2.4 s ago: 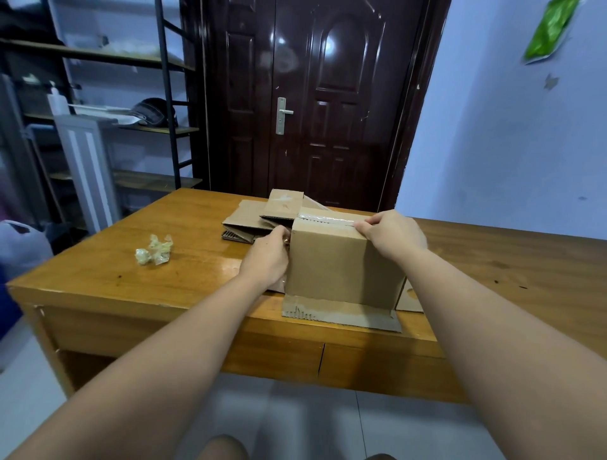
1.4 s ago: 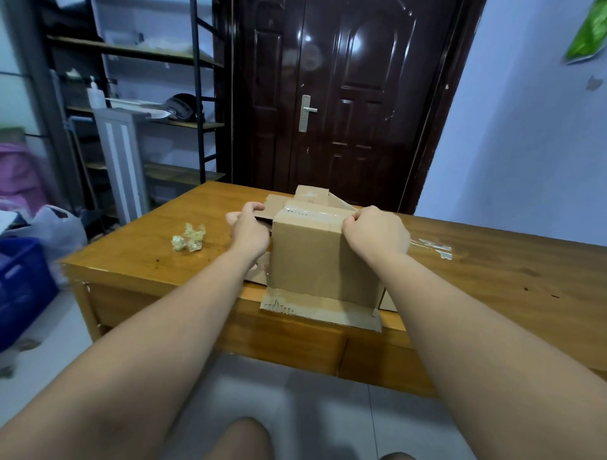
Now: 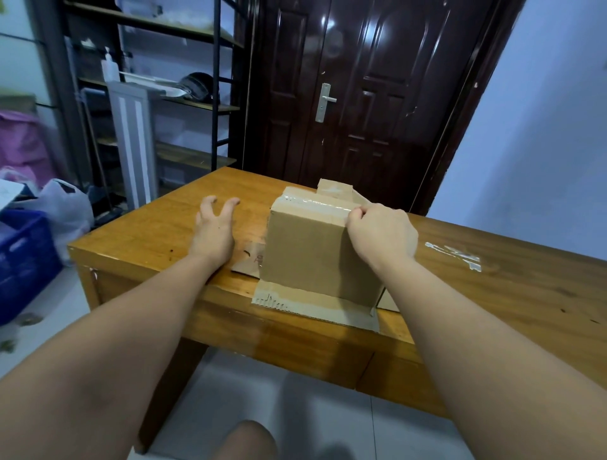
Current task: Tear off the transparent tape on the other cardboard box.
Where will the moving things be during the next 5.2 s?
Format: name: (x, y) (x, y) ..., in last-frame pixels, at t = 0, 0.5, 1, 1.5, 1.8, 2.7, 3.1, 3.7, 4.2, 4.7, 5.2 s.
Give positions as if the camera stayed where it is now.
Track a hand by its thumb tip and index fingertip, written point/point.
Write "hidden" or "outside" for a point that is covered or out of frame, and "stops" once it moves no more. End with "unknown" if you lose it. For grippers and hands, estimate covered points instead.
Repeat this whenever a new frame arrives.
left hand: (218, 235)/(234, 200) (227, 214)/(215, 218) (245, 244)/(212, 216) (241, 220)/(222, 219) (223, 223)/(217, 216) (236, 229)/(215, 236) (255, 180)/(264, 194) (289, 190)/(277, 203) (289, 189)/(276, 205) (277, 206)/(279, 211) (269, 201)/(279, 193)

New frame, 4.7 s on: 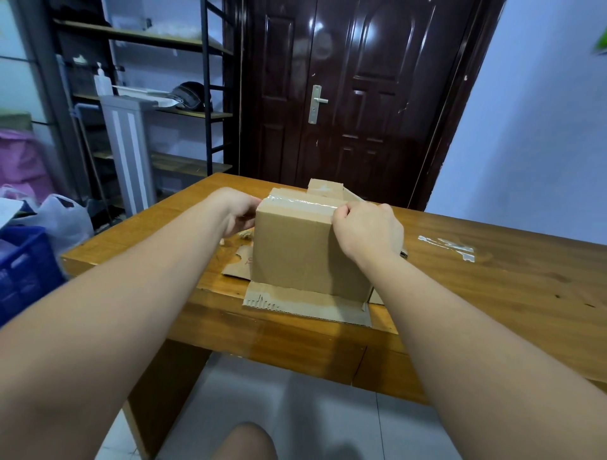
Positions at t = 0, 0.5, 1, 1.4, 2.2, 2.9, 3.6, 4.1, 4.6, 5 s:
brown cardboard box: (307, 252) (307, 253) (307, 253) (311, 258) (325, 259) (326, 256) (327, 257) (319, 256) stops
transparent tape strip: (303, 202) (302, 202) (295, 200) (371, 184) (358, 195) (448, 266) (381, 173) (327, 172) (310, 190) (302, 173)
left hand: (264, 207)/(267, 212) (255, 202)/(266, 194) (256, 166)/(273, 160) (377, 153)/(390, 151) (337, 206)/(347, 183) (338, 203)/(351, 204) (339, 198)/(351, 195) (326, 162)/(338, 179) (313, 152)/(313, 165) (294, 163)/(299, 160)
right hand: (352, 200)/(345, 220) (351, 200)/(347, 220) (349, 200)/(345, 220) (335, 198)/(353, 193) (380, 195)/(363, 207) (456, 268)/(448, 261) (397, 142)/(388, 134) (332, 168)/(326, 161) (321, 194)/(326, 180) (316, 202)/(308, 198)

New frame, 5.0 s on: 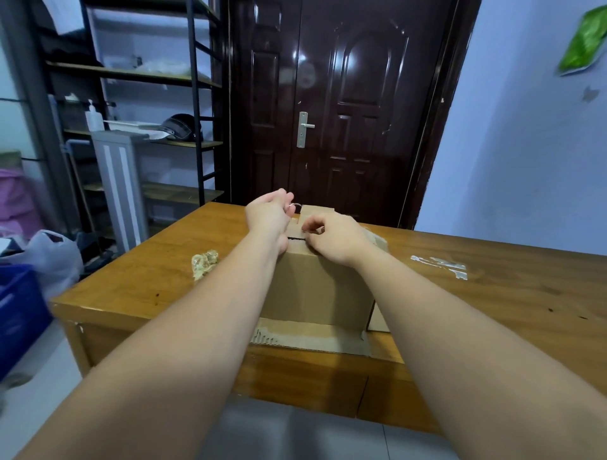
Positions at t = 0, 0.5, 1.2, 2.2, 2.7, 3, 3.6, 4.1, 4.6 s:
large crumpled tape wad: (204, 264) (204, 264) (204, 264) hidden hidden (216, 260) hidden hidden hidden
left hand: (285, 196)/(290, 194) (313, 217)/(313, 209) (292, 195)/(304, 203) (224, 195)/(235, 202) (205, 248)/(205, 239) (226, 259)/(210, 265) (241, 260)/(238, 258) (220, 253)/(222, 260) (222, 236)/(224, 243)
right hand: (309, 233)/(300, 229) (304, 224)/(310, 232) (306, 220)/(316, 233) (305, 234)/(306, 237) stops

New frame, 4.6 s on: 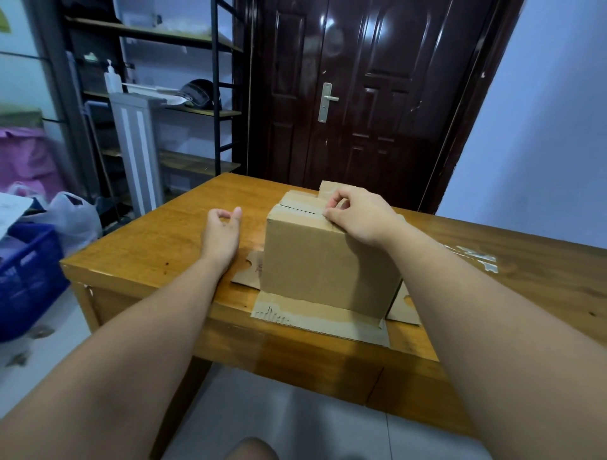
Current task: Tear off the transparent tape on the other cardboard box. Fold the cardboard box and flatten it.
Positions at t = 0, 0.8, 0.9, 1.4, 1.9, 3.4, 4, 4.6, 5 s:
brown cardboard box: (326, 262) (326, 262) (327, 261) (339, 262) (351, 268) (406, 250) (431, 153) (365, 211) (352, 223)
left hand: (236, 207)/(238, 215) (243, 178)/(250, 183) (291, 170)/(293, 193) (347, 220)/(322, 188) (373, 212)/(344, 234) (360, 222)/(353, 203) (288, 154)/(302, 167) (292, 202)/(286, 198) (294, 219)/(278, 211)
right hand: (324, 207)/(326, 210) (326, 206)/(329, 210) (334, 203)/(334, 206) (396, 169)/(393, 203) (388, 230)/(370, 234) (477, 197)/(522, 186) (497, 215)/(498, 218) (425, 231)/(429, 237) (409, 246)/(401, 237)

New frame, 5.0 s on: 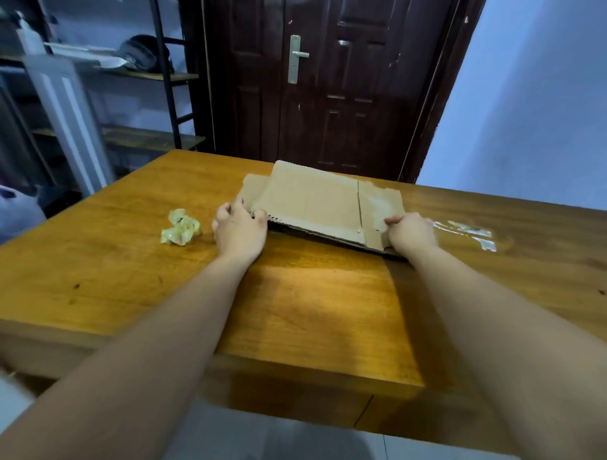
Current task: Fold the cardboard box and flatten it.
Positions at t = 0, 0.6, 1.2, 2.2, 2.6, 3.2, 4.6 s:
brown cardboard box: (327, 206) (323, 203) (335, 225) (320, 203) (330, 217) (385, 156) (428, 316)
stack of flattened cardboard: (308, 234) (305, 229) (350, 271) (361, 241) (369, 257) hidden (583, 353)
left hand: (253, 207)/(235, 197) (251, 201)/(245, 217) (277, 221)/(271, 230) (275, 224)/(275, 225) (300, 233)/(297, 234) (361, 176)/(358, 172) (358, 261)/(325, 261)
right hand: (396, 229)/(386, 218) (377, 219)/(396, 223) (392, 251)/(409, 250) (394, 203)/(388, 215) (408, 224)/(414, 227) (433, 218)/(436, 175) (513, 269)/(545, 250)

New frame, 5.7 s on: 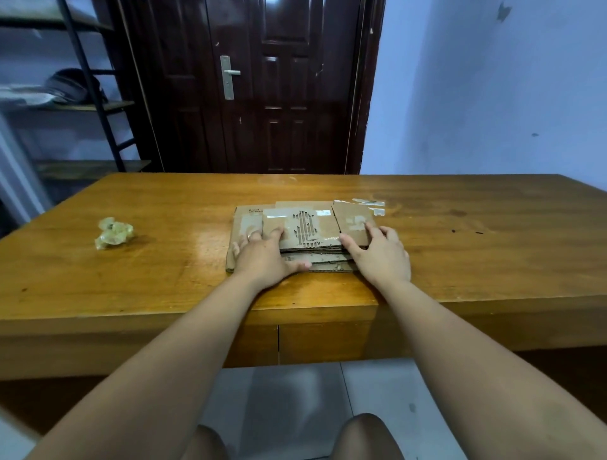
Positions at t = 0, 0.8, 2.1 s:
brown cardboard box: (313, 268) (313, 262) (350, 247)
stack of flattened cardboard: (305, 232) (316, 219) (356, 211)
left hand: (313, 261)/(280, 223) (291, 235)/(263, 217) (333, 238)/(299, 212)
right hand: (344, 231)/(368, 220) (352, 226)/(371, 211) (403, 213)/(431, 205)

